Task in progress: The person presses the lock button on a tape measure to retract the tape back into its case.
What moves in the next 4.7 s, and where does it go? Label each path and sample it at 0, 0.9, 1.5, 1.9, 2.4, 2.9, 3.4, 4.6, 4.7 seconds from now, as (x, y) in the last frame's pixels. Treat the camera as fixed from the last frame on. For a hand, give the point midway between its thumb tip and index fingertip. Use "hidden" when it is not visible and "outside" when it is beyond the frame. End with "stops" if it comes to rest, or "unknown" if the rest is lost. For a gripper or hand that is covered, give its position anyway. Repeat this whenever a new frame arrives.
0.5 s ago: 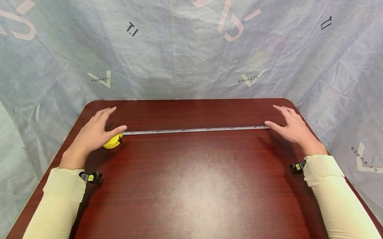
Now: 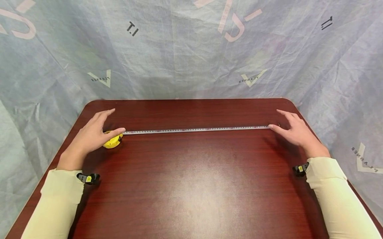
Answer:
yellow tape measure: (113, 140) (113, 140) (113, 140) (115, 136) (116, 137) (115, 136) (115, 137) (112, 132) (111, 131)
left hand: (118, 120) (118, 126) (119, 130) (121, 132) (122, 135) (120, 134) (120, 134) (118, 131) (118, 130)
right hand: (275, 118) (275, 124) (272, 126) (272, 127) (273, 128) (275, 128) (278, 129) (283, 124) (284, 123)

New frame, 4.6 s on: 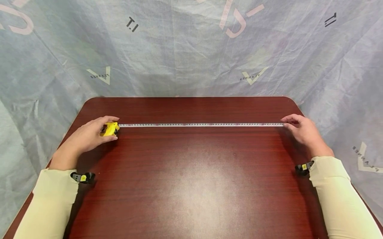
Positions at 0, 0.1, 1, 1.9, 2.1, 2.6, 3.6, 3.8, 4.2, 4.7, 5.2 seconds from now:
yellow tape measure: (111, 129) (110, 128) (106, 121) stops
left hand: (117, 129) (117, 128) (114, 127) (113, 127) (112, 126) (111, 126) (107, 129) (108, 129) (109, 129) (109, 130) (111, 124)
right hand: (284, 122) (285, 122) (291, 113) stops

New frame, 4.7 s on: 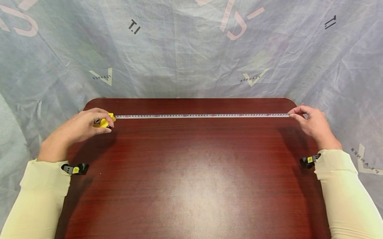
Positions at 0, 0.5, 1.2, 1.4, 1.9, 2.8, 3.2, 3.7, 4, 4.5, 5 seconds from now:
yellow tape measure: (105, 121) (105, 121) (106, 121) (106, 122) (106, 122) (108, 120) (109, 121) (109, 121) (110, 121) stops
left hand: (111, 131) (113, 124) (113, 123) (113, 123) (113, 123) (116, 122) (116, 122) stops
right hand: (292, 114) (292, 114) (291, 114) (289, 114) (288, 113) (284, 114) (281, 115) (279, 115) (278, 114) (277, 114) (274, 114)

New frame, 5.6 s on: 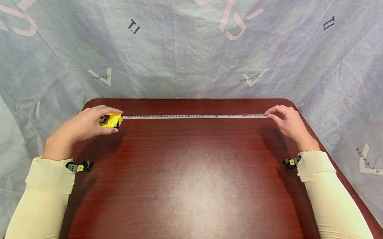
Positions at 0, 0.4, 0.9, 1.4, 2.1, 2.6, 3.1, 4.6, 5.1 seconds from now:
yellow tape measure: (113, 120) (115, 120) (115, 120) (118, 120) (120, 120) (122, 119) (124, 118) (128, 119) (131, 118)
left hand: (119, 123) (121, 123) (122, 123) (124, 122) (127, 123) (129, 122) (131, 121) (134, 122) (137, 121)
right hand: (269, 115) (267, 115) (264, 115) (262, 115) (257, 115) (254, 113) (250, 113) (243, 114) (241, 114)

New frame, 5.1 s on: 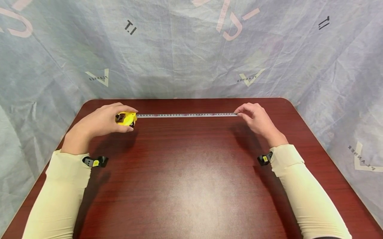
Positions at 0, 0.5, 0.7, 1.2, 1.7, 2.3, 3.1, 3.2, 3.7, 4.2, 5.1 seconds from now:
yellow tape measure: (127, 119) (129, 118) (130, 118) (132, 118) (135, 118) (138, 116) (140, 117) (141, 116) (142, 117) (143, 117) (146, 116)
right hand: (237, 115) (236, 113) (235, 113) (233, 112) (230, 112) (228, 111) (227, 111) (226, 111) (224, 112) (220, 112) (216, 110)

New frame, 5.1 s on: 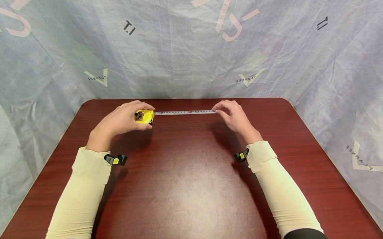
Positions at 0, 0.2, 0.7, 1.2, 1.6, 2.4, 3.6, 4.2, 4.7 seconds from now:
yellow tape measure: (145, 117) (145, 116) (145, 117) (146, 117) (148, 117) (150, 117) (154, 117) (157, 117) (158, 117)
left hand: (152, 119) (152, 119) (151, 119) (152, 119) (154, 119) (157, 119) (160, 119) (163, 120) (164, 120)
right hand: (215, 111) (215, 111) (214, 110) (212, 110) (211, 111) (207, 111) (201, 112) (198, 113) (196, 113)

